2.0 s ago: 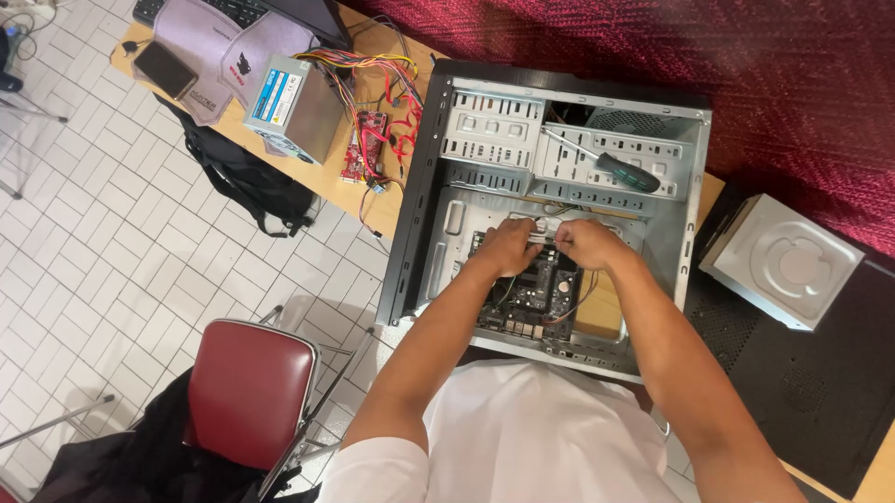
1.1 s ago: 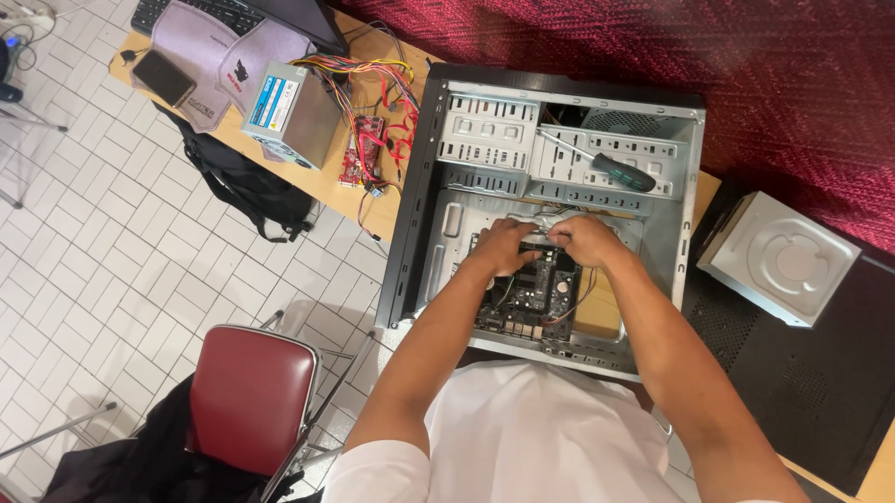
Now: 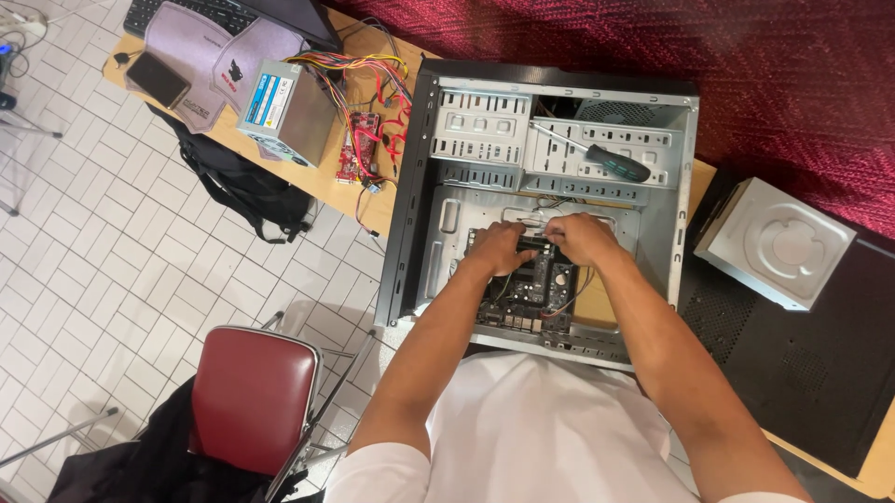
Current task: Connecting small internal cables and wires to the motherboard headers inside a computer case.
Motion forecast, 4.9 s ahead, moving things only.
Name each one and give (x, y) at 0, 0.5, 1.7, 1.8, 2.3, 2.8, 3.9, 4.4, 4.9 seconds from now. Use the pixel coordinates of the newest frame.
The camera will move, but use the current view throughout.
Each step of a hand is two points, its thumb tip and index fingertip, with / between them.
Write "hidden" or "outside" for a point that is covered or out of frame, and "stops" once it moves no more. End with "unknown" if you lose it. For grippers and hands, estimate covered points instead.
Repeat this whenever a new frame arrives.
left hand: (535, 253)/(524, 234) (532, 257)/(521, 234) (526, 257)/(518, 231) (528, 260)/(523, 231) (530, 254)/(528, 233) (522, 241)/(523, 241) (521, 249)/(515, 233) (525, 254)/(512, 236) (528, 260)/(517, 236)

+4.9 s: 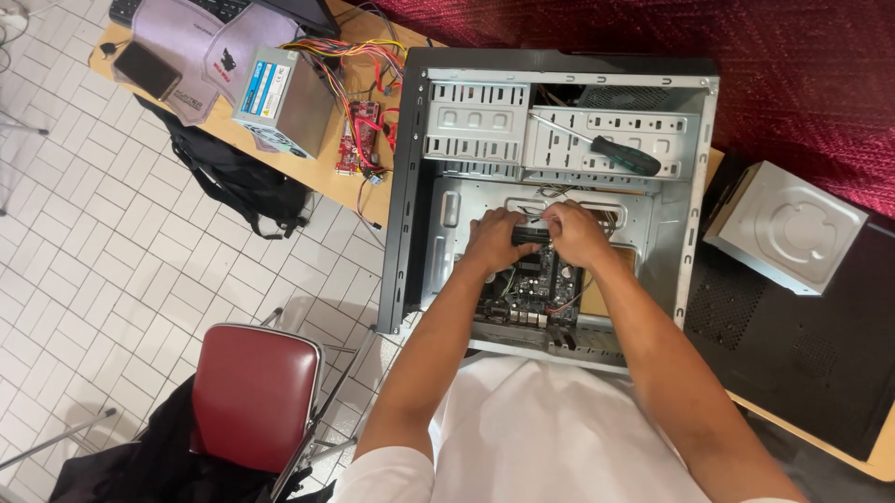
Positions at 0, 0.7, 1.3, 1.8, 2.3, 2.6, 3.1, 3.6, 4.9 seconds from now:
left hand: (535, 249)/(524, 225) (524, 223)/(526, 228) (529, 217)/(528, 228) (522, 217)/(523, 231) (520, 225)/(524, 224) (530, 223)/(531, 222) (533, 230)/(535, 228) (532, 247)/(522, 222) (534, 249)/(522, 224)

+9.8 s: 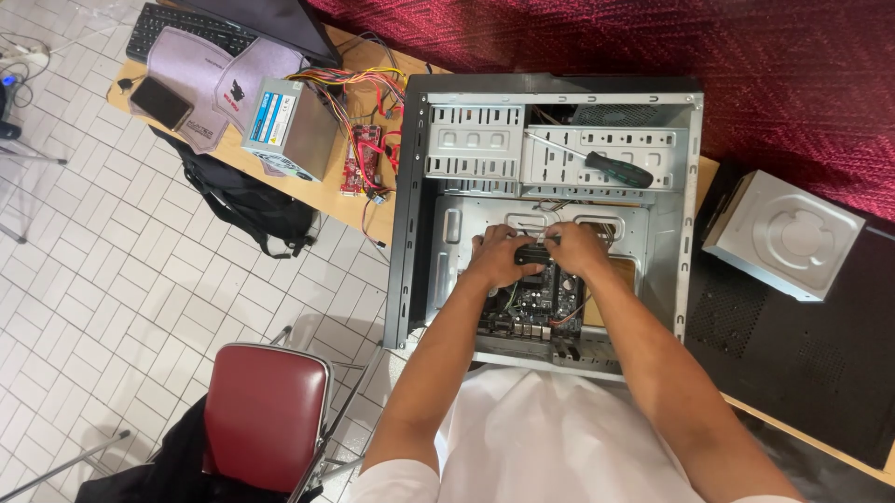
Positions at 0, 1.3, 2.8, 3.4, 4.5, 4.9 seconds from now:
left hand: (542, 269)/(534, 242) (543, 269)/(530, 233) (533, 251)/(531, 236) (524, 248)/(527, 243) (515, 242)/(513, 240) (516, 240)/(515, 237)
right hand: (546, 244)/(542, 238) (547, 242)/(544, 239) (545, 243)/(544, 240) (545, 243)/(543, 239) (559, 224)/(553, 221) (569, 231)/(559, 231)

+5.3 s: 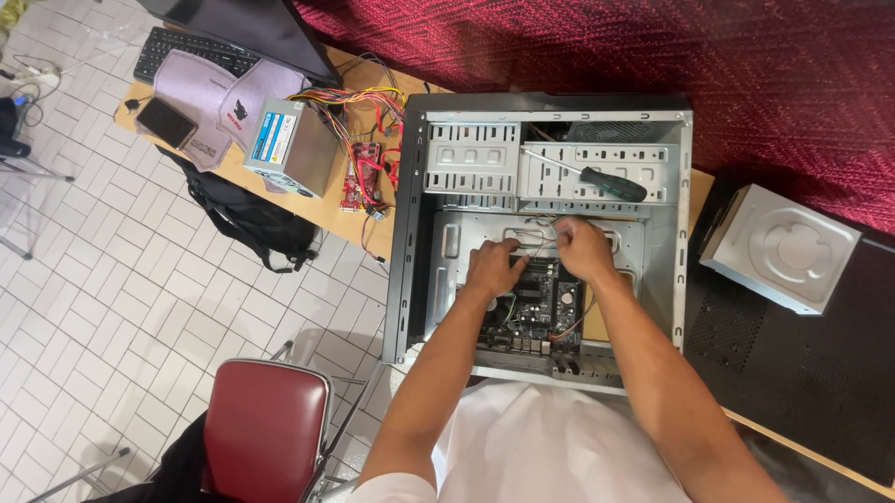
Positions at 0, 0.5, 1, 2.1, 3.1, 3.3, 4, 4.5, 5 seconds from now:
thin front-panel wires with small black connectors: (547, 235) (534, 245) (530, 245) (531, 242) (531, 245) (531, 246) (533, 247) (537, 239) (536, 239)
left hand: (523, 259)/(517, 247) (529, 264)/(518, 249) (522, 254)/(519, 241) (523, 258)/(522, 237) (518, 256)/(525, 244) (520, 257)/(526, 252) (519, 258)/(520, 245) (527, 263)/(511, 245) (544, 276)/(526, 255)
right hand: (560, 239)/(554, 230) (540, 259)/(532, 251) (541, 247)/(533, 247) (540, 246)/(535, 242) (535, 251)/(531, 247) (534, 251)/(532, 242) (534, 255)/(535, 253) (542, 246)/(539, 239) (539, 246)/(538, 241)

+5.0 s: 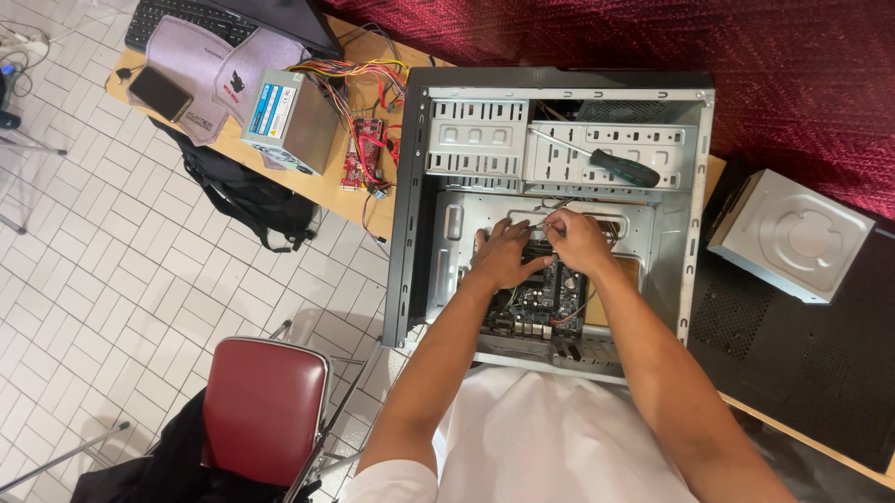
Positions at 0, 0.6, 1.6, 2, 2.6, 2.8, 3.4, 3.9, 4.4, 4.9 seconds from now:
left hand: (550, 260)/(531, 238) (524, 245)/(529, 231) (526, 245)/(528, 235) (523, 239)/(524, 232) (530, 241)/(529, 237) (529, 243)/(529, 236) (538, 255)/(531, 239) stops

